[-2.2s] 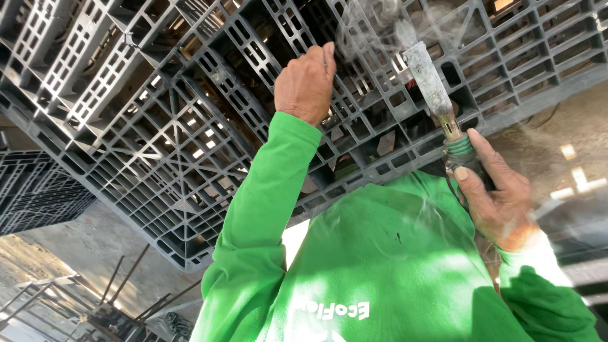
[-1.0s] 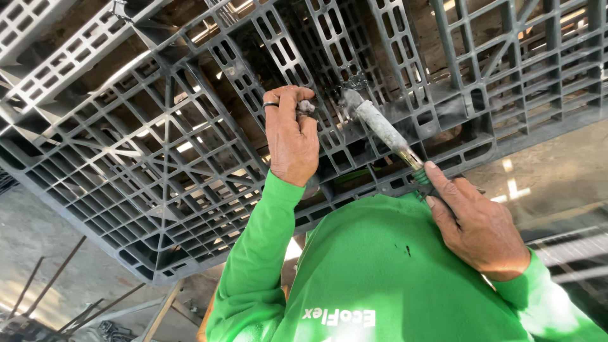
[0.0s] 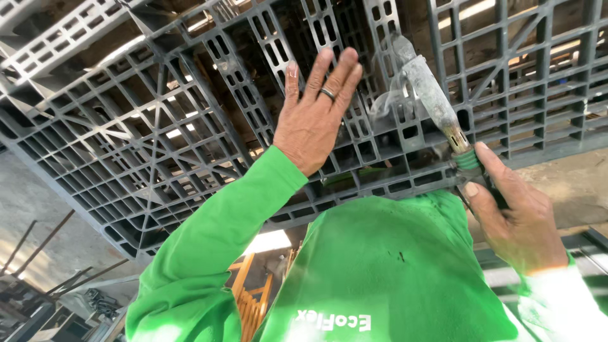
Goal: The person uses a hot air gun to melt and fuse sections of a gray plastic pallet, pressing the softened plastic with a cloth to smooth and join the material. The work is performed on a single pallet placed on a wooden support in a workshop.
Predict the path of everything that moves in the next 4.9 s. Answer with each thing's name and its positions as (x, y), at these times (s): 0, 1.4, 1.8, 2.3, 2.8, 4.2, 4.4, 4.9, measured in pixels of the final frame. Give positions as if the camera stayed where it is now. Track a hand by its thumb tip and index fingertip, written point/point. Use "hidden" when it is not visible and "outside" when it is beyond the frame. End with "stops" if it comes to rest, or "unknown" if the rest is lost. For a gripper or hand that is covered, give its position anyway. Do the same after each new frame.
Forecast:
hot welding iron with green and black handle: (457, 140) (437, 146) (438, 147) (452, 146) (439, 143) (442, 126) (451, 124) (447, 126)
left hand: (315, 109)/(353, 67) (363, 122)/(345, 88) (360, 120)/(362, 96) (359, 122)/(360, 94) (357, 127)/(359, 91) (358, 135)/(344, 100) (364, 122)/(355, 93) (360, 122)/(354, 87)
right hand: (470, 189)/(482, 148) (481, 171)/(449, 151) (486, 168)/(452, 152) (491, 182)/(472, 150) (471, 184)/(457, 137) (484, 164)/(462, 123) (490, 164)/(474, 119) (486, 166)/(469, 121)

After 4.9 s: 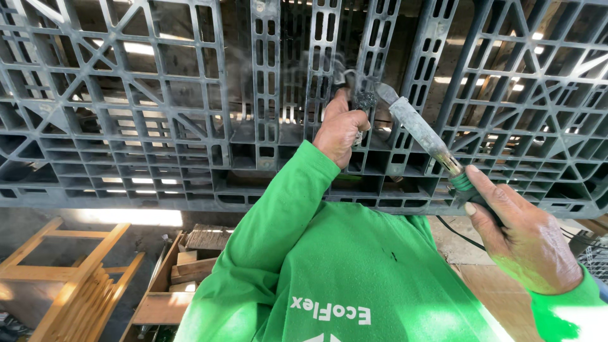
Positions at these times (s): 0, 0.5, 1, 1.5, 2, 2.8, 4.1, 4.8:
hot welding iron with green and black handle: (449, 163) (439, 162) (448, 152) (442, 161) (416, 170) (439, 170) (442, 149) (453, 138)
small crumpled gray cloth: (358, 137) (360, 138) (358, 124) (318, 130) (325, 106) (344, 100) hidden hidden
left hand: (364, 125)/(369, 88) (365, 127)/(373, 95) (363, 128)/(352, 89) (330, 133)/(320, 109) (323, 114)/(321, 85) (341, 108)/(343, 89) (357, 115)/(353, 83) (353, 115)/(355, 86)
right hand: (468, 210)/(472, 167) (464, 207)/(458, 163) (471, 197)/(471, 153) (460, 207)/(464, 168) (436, 214)/(433, 174) (451, 218)/(456, 181) (476, 211)/(452, 165) (497, 189)/(469, 143)

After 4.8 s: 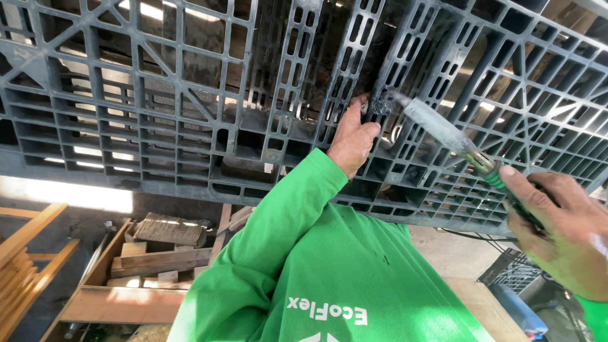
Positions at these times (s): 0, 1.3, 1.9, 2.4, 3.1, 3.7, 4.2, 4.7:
hot welding iron with green and black handle: (479, 161) (470, 139) (470, 143) (469, 145) (467, 142) (469, 140) (460, 171) (377, 198)
small crumpled gray cloth: hidden (281, 130) (284, 125) (287, 124) (320, 122) (326, 123) (321, 120) (414, 6)
left hand: (373, 126)/(375, 98) (265, 131)/(270, 102) (300, 117)/(290, 105) (302, 115)/(294, 105) (325, 130)/(324, 101) (327, 131)/(330, 106) (325, 123)/(326, 101) (414, 18)/outside
right hand: (512, 212)/(499, 168) (523, 182)/(489, 145) (524, 177)/(498, 149) (525, 174)/(498, 153) (532, 175)/(502, 151) (515, 174)/(495, 151) (462, 236)/(476, 186) (373, 251)/(386, 215)

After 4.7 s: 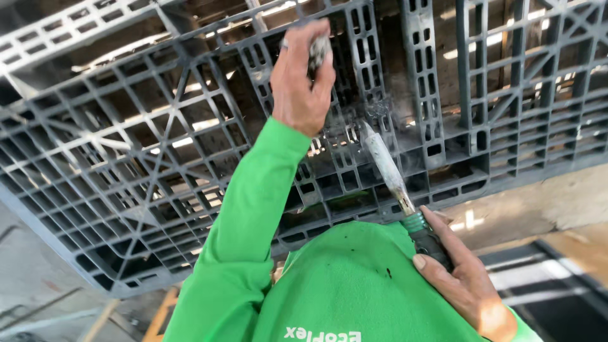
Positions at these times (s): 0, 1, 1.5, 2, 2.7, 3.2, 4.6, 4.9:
hot welding iron with green and black handle: (404, 202) (419, 180) (449, 155) (448, 145) (445, 128) (443, 136) (466, 146) (471, 137)
small crumpled gray cloth: (318, 50) (341, 4) (299, 80) (332, 162) (340, 162) (339, 162) (361, 130) (368, 126)
left hand: (328, 55)/(322, 29) (341, 14)/outside (316, 81)/(298, 57) (333, 169)/(320, 151) (348, 167)/(329, 152) (345, 166)/(328, 150) (354, 136)/(349, 120) (361, 136)/(357, 121)
right hand: (420, 258)/(424, 214) (455, 224)/(439, 188) (485, 198)/(464, 162) (495, 164)/(469, 143) (491, 147)/(464, 125) (489, 150)/(459, 130) (514, 172)/(479, 148) (518, 167)/(482, 141)

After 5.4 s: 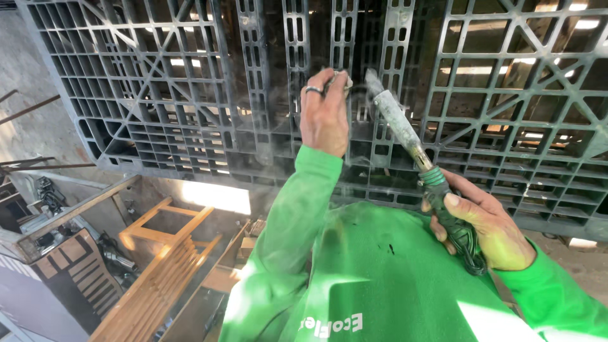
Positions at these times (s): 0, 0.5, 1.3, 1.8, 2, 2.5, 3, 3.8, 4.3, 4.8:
hot welding iron with green and black handle: (422, 160) (404, 167) (378, 167) (404, 159) (412, 156) (421, 159) (398, 156) (371, 170) (354, 160) (364, 146)
small crumpled gray cloth: (342, 83) (320, 130) (329, 138) (306, 114) (324, 92) (314, 83) (314, 113) (318, 113) (303, 130) (252, 78)
left hand: (337, 98)/(338, 79) (313, 124)/(310, 97) (320, 131)/(331, 92) (301, 119)/(311, 102) (316, 103)/(317, 82) (312, 90)/(311, 74) (312, 108)/(312, 85) (315, 95)/(333, 76) (297, 116)/(311, 88) (240, 69)/(248, 52)
right hand: (451, 202)/(435, 174) (423, 208)/(423, 171) (380, 206)/(399, 172) (407, 204)/(418, 170) (418, 203)/(425, 169) (432, 203)/(429, 169) (410, 206)/(414, 164) (364, 219)/(385, 185) (358, 212)/(363, 164) (395, 208)/(366, 159)

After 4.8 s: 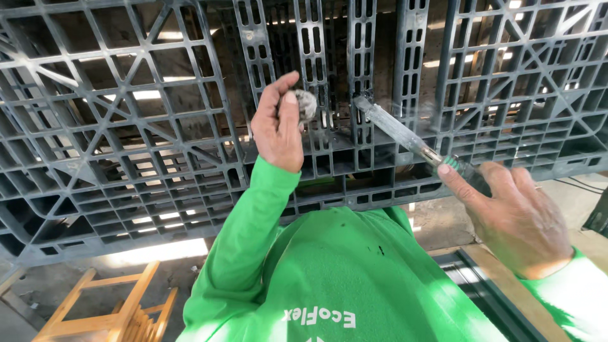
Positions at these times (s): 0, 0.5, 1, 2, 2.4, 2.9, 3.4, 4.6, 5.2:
hot welding iron with green and black handle: (432, 158) (443, 162) (433, 128) (442, 71) (448, 60) (456, 65) (471, 54) (423, 81) (413, 85)
small crumpled gray cloth: (303, 105) (312, 123) (307, 124) (326, 120) (328, 117) (326, 119) (324, 117) hidden (314, 116)
left hand: (288, 95)/(294, 76) (302, 110)/(306, 103) (300, 113)/(301, 107) (315, 105)/(314, 102) (317, 107)/(316, 103) (316, 106)/(315, 105) (315, 106)/(313, 106) (302, 104)/(298, 103) (304, 104)/(300, 101)
right hand: (480, 211)/(448, 170) (482, 215)/(457, 171) (507, 159)/(456, 143) (525, 56)/(470, 66) (534, 45)/(479, 57) (553, 44)/(502, 48) (561, 39)/(513, 41) (494, 65)/(447, 57) (513, 68)/(448, 55)

